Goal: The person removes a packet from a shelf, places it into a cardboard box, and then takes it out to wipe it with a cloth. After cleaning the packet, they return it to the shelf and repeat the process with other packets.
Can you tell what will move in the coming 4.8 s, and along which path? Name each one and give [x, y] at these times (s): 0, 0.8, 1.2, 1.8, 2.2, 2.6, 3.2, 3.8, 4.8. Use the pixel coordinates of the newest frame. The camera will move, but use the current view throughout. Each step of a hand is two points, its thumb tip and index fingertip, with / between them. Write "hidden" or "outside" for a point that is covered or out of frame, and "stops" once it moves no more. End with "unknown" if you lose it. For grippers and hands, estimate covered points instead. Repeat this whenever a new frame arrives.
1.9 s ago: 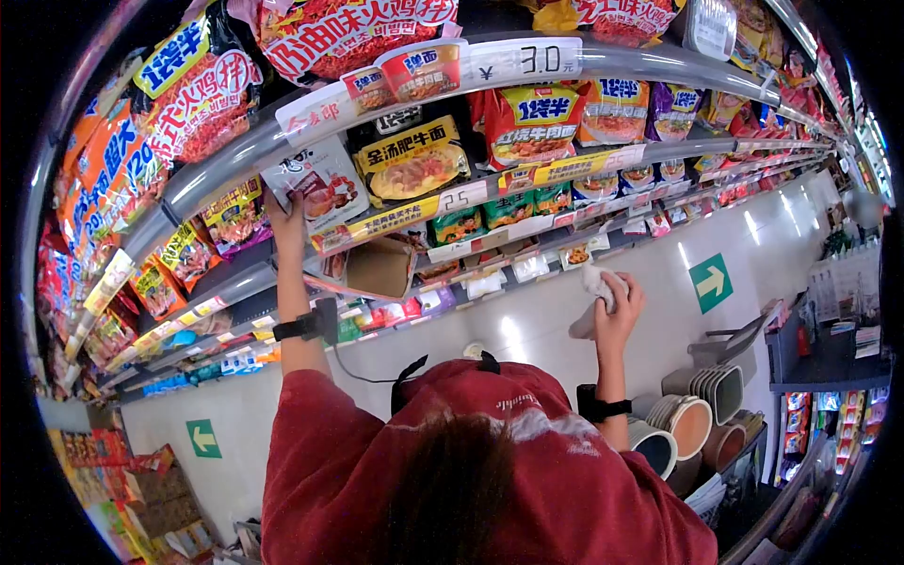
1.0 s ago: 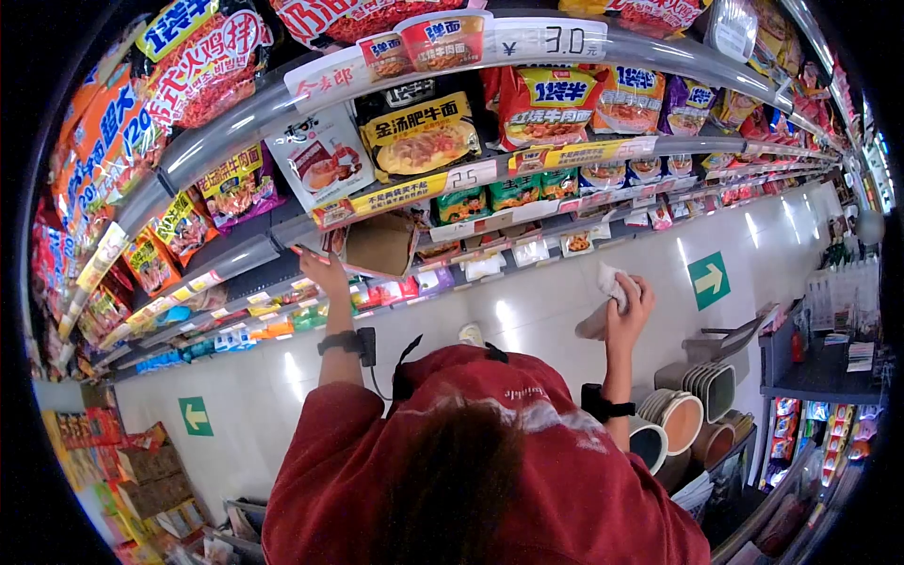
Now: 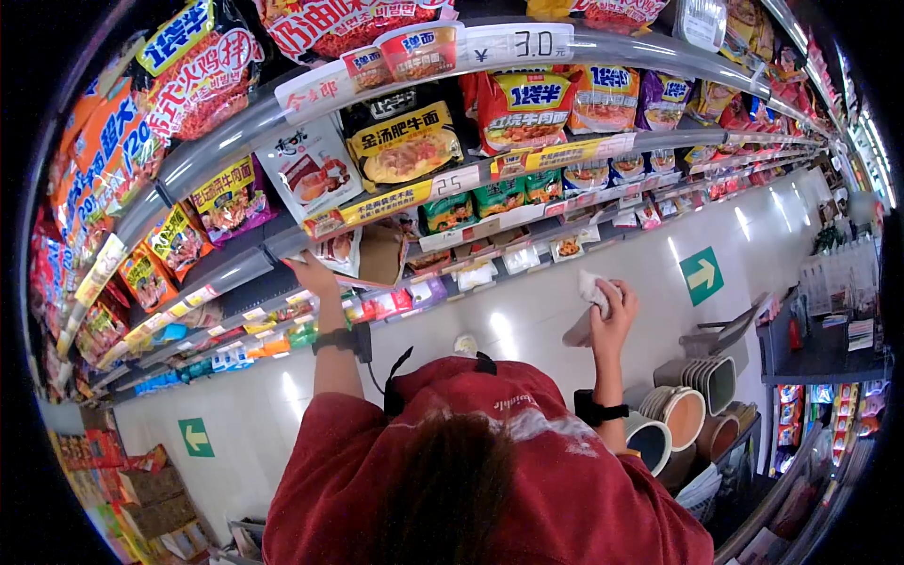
light grey cleaning cloth: [588, 304] [501, 270] [452, 243] [523, 215] [540, 232] [526, 277] [531, 291] [546, 239] [517, 290]
white and red snack packet: [338, 251] [428, 268] [491, 217] [480, 222] [496, 224] [492, 230] [482, 219] [471, 226] [464, 202]
left hand: [308, 243]/[297, 245] [405, 256]/[413, 252] [452, 241]/[460, 228] [457, 212]/[467, 207] [463, 203]/[472, 196] [455, 213]/[468, 207] [461, 227]/[465, 225] [452, 223]/[475, 227] [456, 214]/[461, 201]
right hand: [600, 305]/[602, 281] [515, 264]/[519, 230] [464, 246]/[451, 206] [531, 229]/[530, 191] [556, 210]/[561, 183] [531, 229]/[536, 219] [524, 252]/[526, 248] [556, 204]/[577, 192] [516, 299]/[510, 279]

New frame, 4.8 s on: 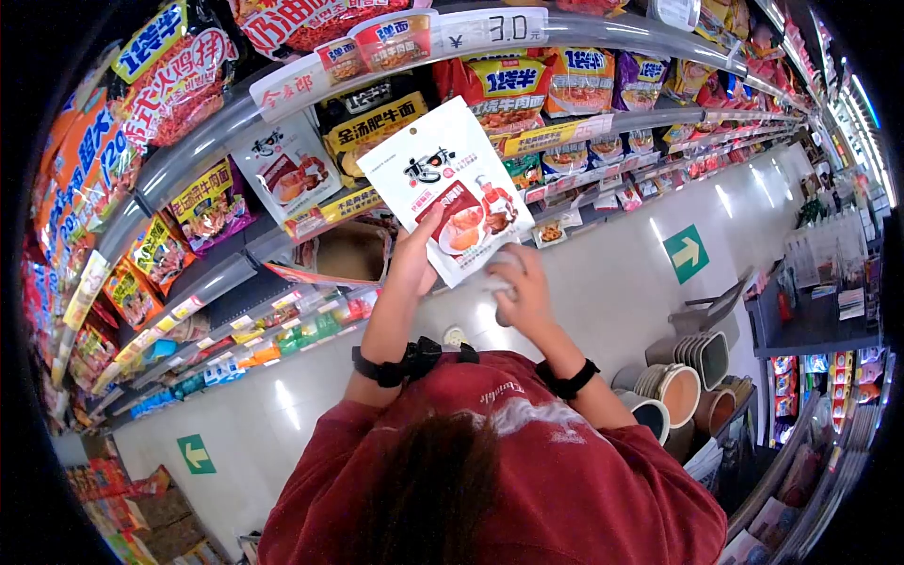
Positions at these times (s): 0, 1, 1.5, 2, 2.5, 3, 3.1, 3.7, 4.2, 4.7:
light grey cleaning cloth: [504, 275] [466, 237] [488, 177] [455, 232] [509, 212] [516, 202] [509, 225] [481, 222] [456, 249] [505, 206]
white and red snack packet: [445, 189] [461, 203] [458, 208] [444, 184] [452, 195] [453, 176] [440, 180] [418, 176] [395, 174] [404, 185]
left hand: [438, 202]/[442, 189] [453, 248]/[455, 220] [432, 200]/[461, 195] [391, 193]/[436, 182] [395, 181]/[432, 172] [444, 195]/[452, 189] [430, 195]/[446, 192] [413, 190]/[439, 184] [388, 191]/[415, 180] [400, 195]/[423, 187]
right hand: [504, 285]/[497, 264] [484, 261]/[453, 236] [499, 211]/[499, 162] [462, 256]/[445, 217] [504, 176]/[514, 152] [510, 183]/[525, 167] [505, 206]/[518, 191] [490, 217]/[492, 181] [459, 256]/[430, 240] [515, 201]/[511, 165]

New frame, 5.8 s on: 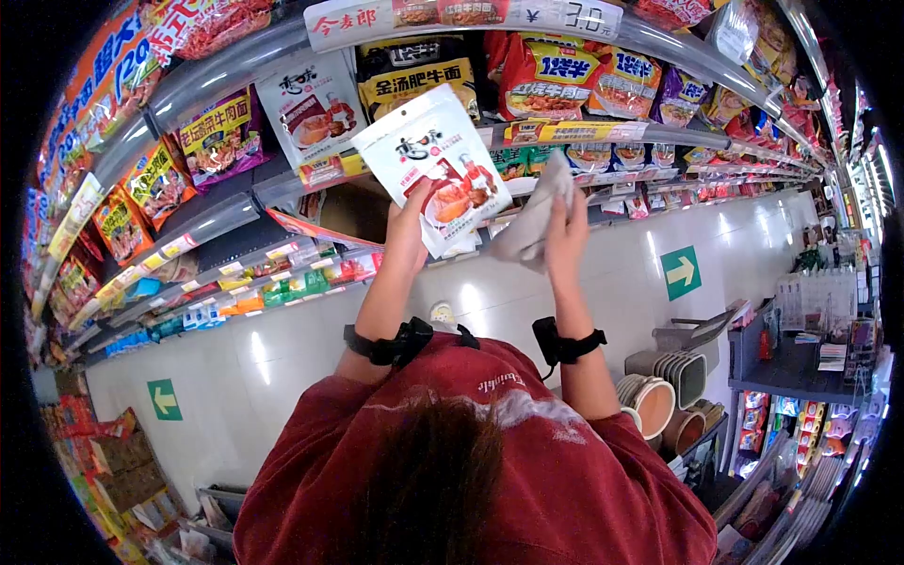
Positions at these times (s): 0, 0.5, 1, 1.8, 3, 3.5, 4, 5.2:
light grey cleaning cloth: [537, 216] [546, 245] [553, 277] [559, 315] [552, 314] [555, 318] [561, 316] [547, 267]
white and red snack packet: [431, 168] [504, 199] [491, 208] [276, 123] [317, 108] stops
left hand: [428, 176]/[431, 166] [480, 203]/[458, 180] [465, 214]/[461, 209] [256, 126]/[255, 120] [332, 236]/[311, 220] [327, 215]/[303, 199] [328, 201]/[286, 198] [332, 190]/[347, 183]
right hand: [553, 199]/[559, 183] [502, 219]/[511, 201] [497, 231]/[501, 216] [557, 296]/[561, 300] [554, 295]/[559, 300] [553, 301]/[560, 304] [560, 298]/[568, 300] [551, 255]/[555, 252]

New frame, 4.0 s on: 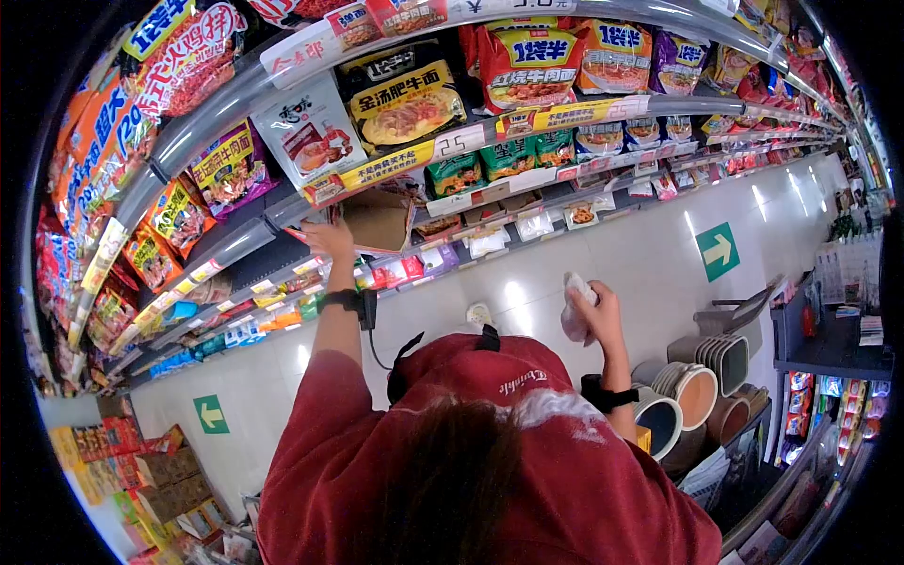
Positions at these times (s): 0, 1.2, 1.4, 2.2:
light grey cleaning cloth: [576, 308] [553, 259] [528, 249] [499, 240]
white and red snack packet: hidden [382, 216] [415, 229] [463, 274]
left hand: [341, 215]/[300, 217] [339, 205]/[353, 197] [378, 216]/[397, 213] [429, 266]/[438, 272]
right hand: [573, 290]/[583, 291] [554, 246]/[560, 242] [526, 239]/[538, 228] [514, 233]/[514, 224]

